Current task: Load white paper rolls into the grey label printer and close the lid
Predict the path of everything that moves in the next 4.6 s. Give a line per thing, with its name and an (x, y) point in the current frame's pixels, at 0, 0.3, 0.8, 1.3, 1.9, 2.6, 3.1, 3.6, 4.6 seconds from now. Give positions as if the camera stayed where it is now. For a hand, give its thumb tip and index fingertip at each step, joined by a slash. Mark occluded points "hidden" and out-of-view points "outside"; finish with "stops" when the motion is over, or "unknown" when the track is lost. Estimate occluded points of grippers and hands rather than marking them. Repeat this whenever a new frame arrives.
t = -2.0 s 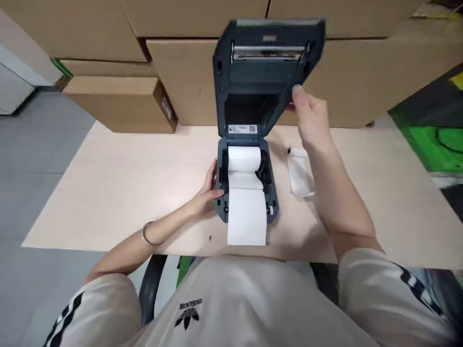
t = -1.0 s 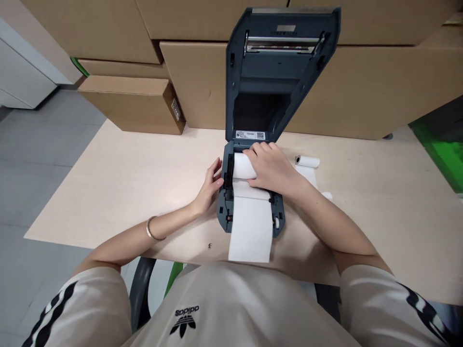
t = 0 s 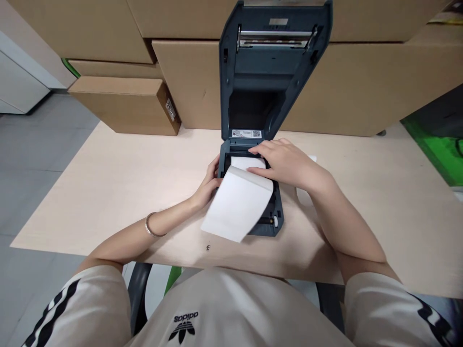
wide white label roll: (247, 166) (246, 168) (246, 168) (245, 167) (256, 147) (278, 149) (284, 152) stops
small white paper roll: (312, 159) (312, 159) (312, 159) (312, 159) (312, 159) (312, 159) (305, 159) hidden (243, 175)
right hand: (248, 168)/(247, 154) (238, 172)/(240, 166) (240, 174)/(241, 170) (246, 177)/(239, 162) (259, 167)/(260, 137) (276, 160)/(271, 138) (306, 161)/(300, 150) unknown

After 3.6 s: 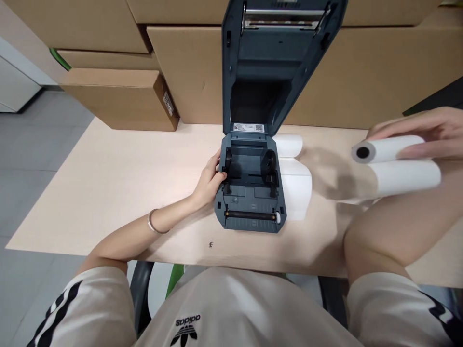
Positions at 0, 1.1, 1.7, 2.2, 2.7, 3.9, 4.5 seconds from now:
grey label printer lid: (273, 56) (273, 56) (273, 56) (273, 56) hidden (274, 149) (281, 60)
left hand: (226, 174)/(227, 148) (226, 174)/(229, 150) (227, 176)/(227, 149) (232, 173)/(227, 148) (219, 160)/(227, 147) (222, 160)/(228, 148) (237, 175)/(231, 148)

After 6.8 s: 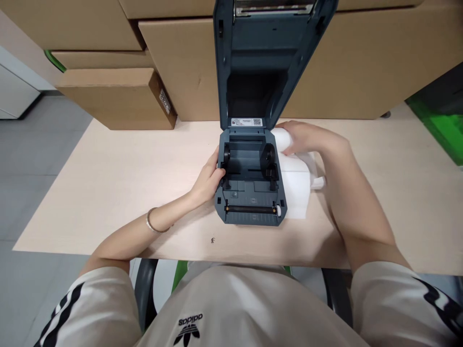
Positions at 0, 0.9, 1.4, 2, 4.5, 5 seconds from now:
grey label printer lid: (266, 52) (266, 52) (266, 52) (266, 52) (253, 172) (254, 173)
wide white label roll: (280, 139) (256, 138) (245, 154) (251, 236) stops
left hand: (223, 171)/(231, 142) (224, 171)/(230, 141) (224, 170)/(228, 142) (226, 170)/(229, 143) (219, 166)/(224, 139) (215, 162)/(219, 136)

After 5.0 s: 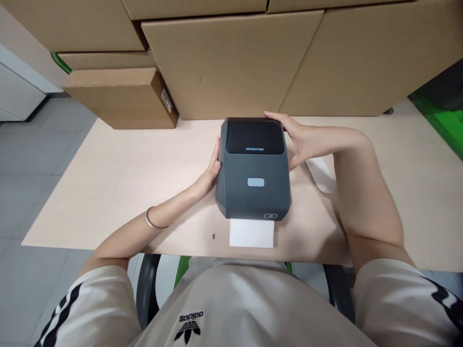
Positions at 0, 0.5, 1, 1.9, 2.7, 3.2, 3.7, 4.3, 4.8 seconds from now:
grey label printer lid: (255, 169) (275, 124) (265, 55) stops
wide white label roll: (252, 232) (252, 232) (252, 232) (246, 151) (281, 139) (286, 137) stops
small white paper roll: (320, 172) (320, 172) (320, 172) (320, 172) (320, 172) (339, 156) (364, 136) (246, 153) (247, 151)
right hand: (280, 177)/(259, 110) (284, 138)/(272, 99) (272, 107)/(278, 110) (246, 165)/(240, 141) (278, 153)/(276, 134) unknown

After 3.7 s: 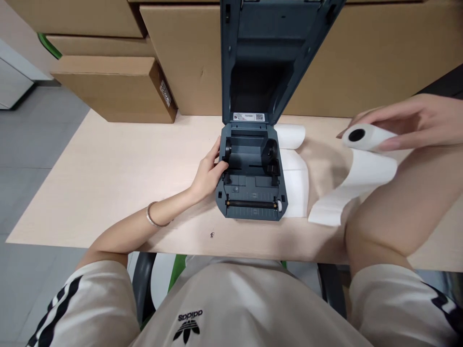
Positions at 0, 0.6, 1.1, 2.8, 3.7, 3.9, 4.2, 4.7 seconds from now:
grey label printer lid: (271, 50) (271, 50) (271, 50) hidden (264, 156) (280, 121) (284, 54) (271, 52)
small white paper roll: (369, 138) (249, 151) stops
left hand: (225, 164)/(226, 132) (226, 163)/(229, 134) (229, 165)/(227, 133) (205, 138)/(221, 133) unknown
right hand: (354, 146)/(341, 134) (258, 148)/(247, 153) (261, 197)/(249, 199) unknown

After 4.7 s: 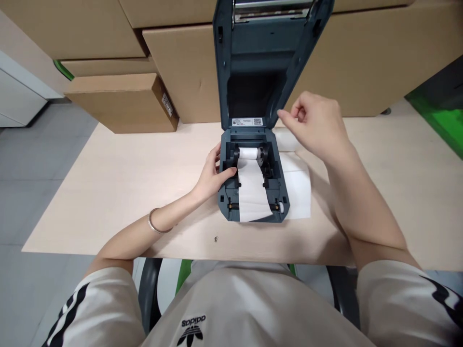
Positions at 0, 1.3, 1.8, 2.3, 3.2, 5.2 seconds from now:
wide white label roll: (287, 141) (287, 141) (300, 136) (322, 127) (246, 152) (250, 157)
small white paper roll: (248, 153) (311, 143) (310, 147) stops
left hand: (234, 170)/(226, 141) (229, 166)/(229, 139) (228, 167)/(228, 139) (227, 167)/(227, 140) (226, 168)/(227, 141) (238, 180)/(222, 140)
right hand: (277, 115)/(278, 122) (309, 150)/(308, 144) unknown

